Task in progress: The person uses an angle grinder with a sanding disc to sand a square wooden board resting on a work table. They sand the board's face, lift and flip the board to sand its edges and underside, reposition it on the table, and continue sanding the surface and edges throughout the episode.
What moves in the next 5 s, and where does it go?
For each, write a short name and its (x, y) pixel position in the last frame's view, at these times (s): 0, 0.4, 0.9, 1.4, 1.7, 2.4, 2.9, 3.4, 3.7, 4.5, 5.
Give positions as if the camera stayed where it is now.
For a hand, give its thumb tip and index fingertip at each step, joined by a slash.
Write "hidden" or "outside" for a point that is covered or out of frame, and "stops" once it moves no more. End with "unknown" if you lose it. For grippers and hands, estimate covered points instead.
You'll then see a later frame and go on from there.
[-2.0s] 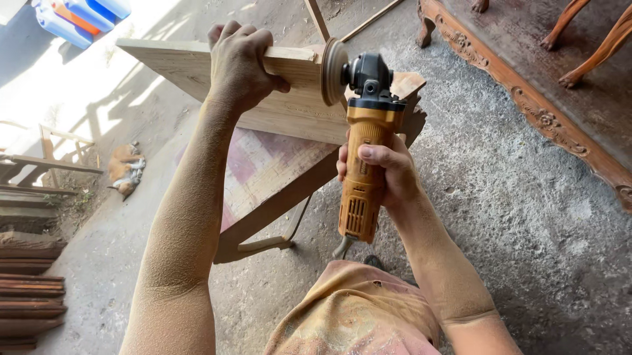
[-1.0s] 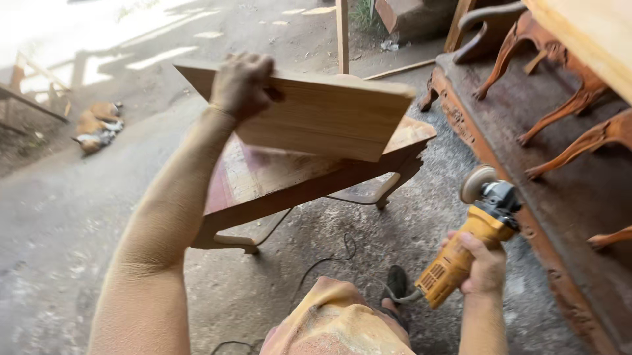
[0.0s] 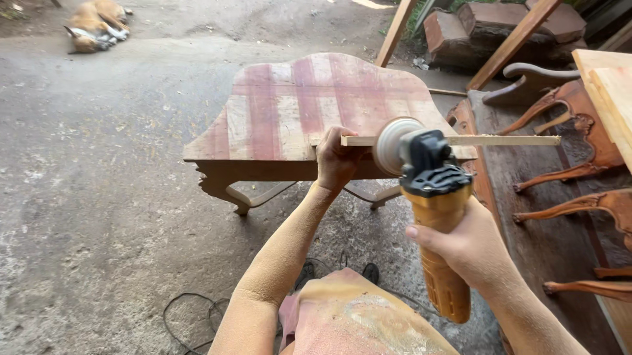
square wooden board: (454, 141) (429, 144) (442, 145) (436, 148) (429, 152) (446, 142) (428, 146) (420, 127) (380, 117) (392, 122) (393, 104)
yellow angle grinder: (436, 207) (405, 214) (462, 219) (501, 223) (549, 224) (440, 209) (487, 215) (615, 224) (591, 278) (543, 272) (489, 200)
left hand: (370, 145)/(353, 136) (372, 149)/(358, 143) (372, 155)/(355, 147) (369, 158)/(351, 150) (361, 160)/(346, 153) (376, 154)/(358, 146) (371, 157)/(354, 149) (360, 129)/(344, 121) (326, 102)/(313, 99) (379, 170)/(396, 156) (325, 131)/(313, 121)
right hand: (410, 232)/(424, 205) (382, 238)/(398, 206) (438, 233)/(450, 215) (478, 229)/(488, 216) (529, 224)/(536, 213) (420, 232)/(429, 203) (464, 229)/(474, 210) (592, 214)/(599, 207) (572, 273)/(587, 268) (524, 267)/(534, 258) (462, 223)/(470, 198)

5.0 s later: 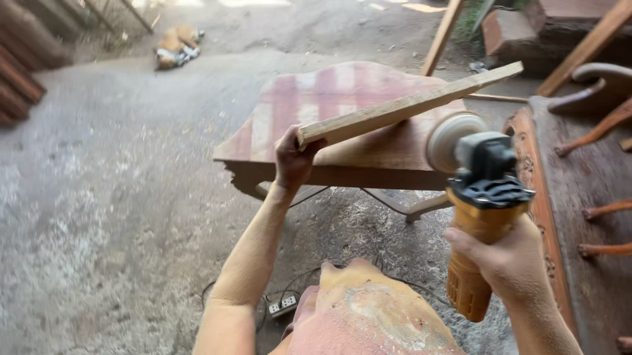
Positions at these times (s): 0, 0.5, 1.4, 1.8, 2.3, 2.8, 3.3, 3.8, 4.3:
square wooden board: (395, 113) (387, 118) (391, 120) (394, 118) (390, 123) (390, 121) (389, 119) (392, 125) (388, 126)
yellow angle grinder: (482, 215) (382, 201) (393, 202) (402, 199) (496, 164) (576, 147) (364, 204) (476, 174) (551, 141)
left hand: (328, 139)/(317, 129) (330, 152)/(322, 138) (329, 157)/(323, 147) (328, 158)/(322, 146) (324, 161)/(320, 148) (322, 157)/(318, 147) (333, 166)/(323, 148) (324, 165)/(322, 150) (320, 162)/(319, 148)
right hand: (449, 237)/(464, 213) (359, 229)/(373, 198) (369, 228)/(386, 202) (377, 225)/(392, 198) (472, 171)/(481, 162) (542, 148)/(551, 136) (349, 238)/(361, 201) (452, 187)/(463, 169) (526, 145)/(532, 139)

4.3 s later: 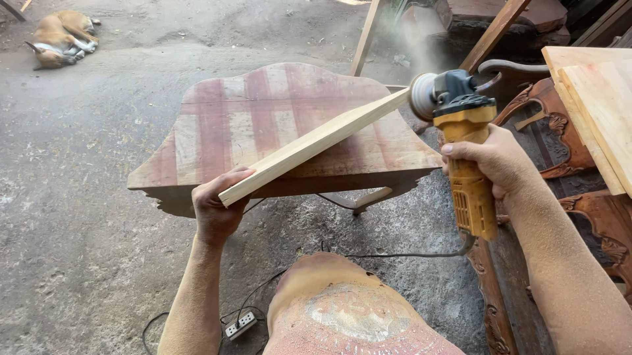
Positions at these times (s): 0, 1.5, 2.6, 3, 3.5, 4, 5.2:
square wooden board: (321, 141) (324, 82) (366, 160) (352, 158) (350, 155) (358, 151) (351, 139)
yellow angle grinder: (464, 146) (516, 235) (343, 236) (328, 245) (319, 246) (388, 236) (413, 221)
left hand: (255, 185)/(251, 171) (323, 40)/(323, 32) (298, 176)/(280, 167) (299, 175)/(279, 168) (308, 184)/(286, 168) (292, 163)/(279, 162) (300, 160)/(294, 149)
right hand: (446, 152)/(449, 143) (500, 235)/(510, 222) (317, 268)/(335, 237) (305, 275)/(325, 241) (295, 277)/(316, 235) (358, 256)/(381, 227) (387, 248)/(402, 219)

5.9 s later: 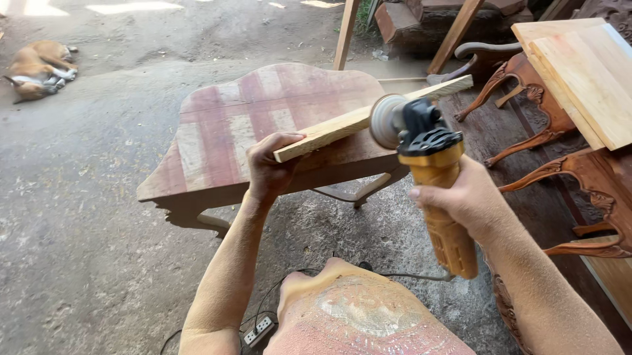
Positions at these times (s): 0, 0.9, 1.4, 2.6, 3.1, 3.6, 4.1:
square wooden board: (360, 118) (303, 121) (305, 156) (339, 121) (359, 128) (347, 130) (302, 149)
yellow angle grinder: (433, 177) (498, 195) (475, 228) (490, 216) (542, 242) (518, 228) (508, 229)
left hand: (309, 148)/(303, 138) (236, 89)/(236, 96) (251, 186)/(236, 184) (381, 126)/(376, 130) (361, 146)/(360, 147) (334, 127)/(337, 129) (288, 201)/(294, 182)
right hand: (415, 194)/(425, 170) (480, 198)/(491, 184) (457, 229)/(467, 214) (476, 216)/(483, 203) (523, 242)/(530, 236) (501, 229)/(513, 214) (490, 230)/(503, 218)

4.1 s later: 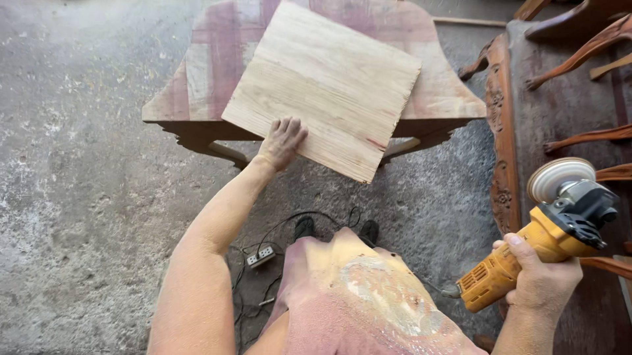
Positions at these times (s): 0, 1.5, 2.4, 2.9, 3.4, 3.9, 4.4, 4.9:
square wooden board: (324, 91) (367, 72) (373, 48) (362, 84) (369, 82) (355, 113) (364, 117) (367, 116)
yellow angle grinder: (538, 239) (524, 232) (469, 167) (358, 180) (365, 188) (530, 185) (523, 239) (524, 240)
left hand: (298, 148)/(308, 128) (320, 97)/(320, 104) (290, 93)/(268, 71) (293, 119)/(278, 110) (284, 115)/(277, 107) (295, 157)/(292, 147) (321, 173)/(335, 160) (329, 170)/(330, 161)
right hand: (514, 235)/(538, 225) (498, 229)/(518, 224) (437, 191)/(450, 155) (341, 224)/(351, 178) (345, 221)/(361, 180) (506, 184)/(523, 164) (503, 237)/(519, 234) (506, 235)/(524, 227)

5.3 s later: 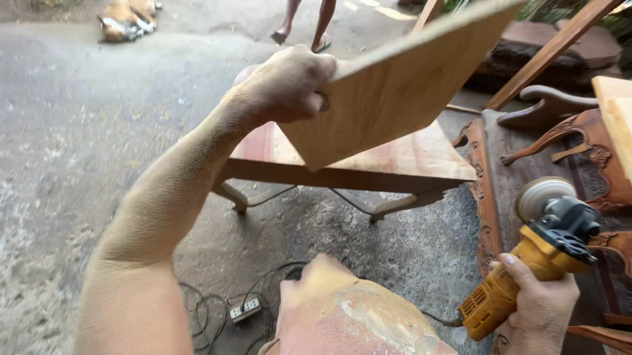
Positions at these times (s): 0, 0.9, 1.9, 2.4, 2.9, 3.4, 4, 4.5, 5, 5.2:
square wooden board: (390, 94) (424, 169) (419, 167) (420, 165) (418, 167) (413, 164) (403, 164) (422, 171) (412, 176) (406, 155)
yellow angle grinder: (533, 258) (426, 241) (446, 241) (409, 237) (456, 241) (496, 243) (556, 249) (421, 242) (563, 255) (620, 240)
left hand: (320, 105)/(318, 95) (360, 182)/(351, 169) (362, 174)/(354, 165) (366, 176)/(357, 166) (360, 176)/(350, 166) (351, 175)/(342, 165) (342, 175)/(332, 165) (360, 189)/(348, 174) (353, 186)/(345, 175) (340, 161)/(330, 149)
right hand: (508, 256)/(525, 247) (404, 272)/(417, 241) (418, 259)/(433, 241) (388, 264)/(402, 227) (431, 256)/(448, 231) (468, 251)/(484, 229) (522, 248)/(534, 233) (410, 281)/(418, 237) (534, 263)/(546, 243) (586, 242)/(598, 227)

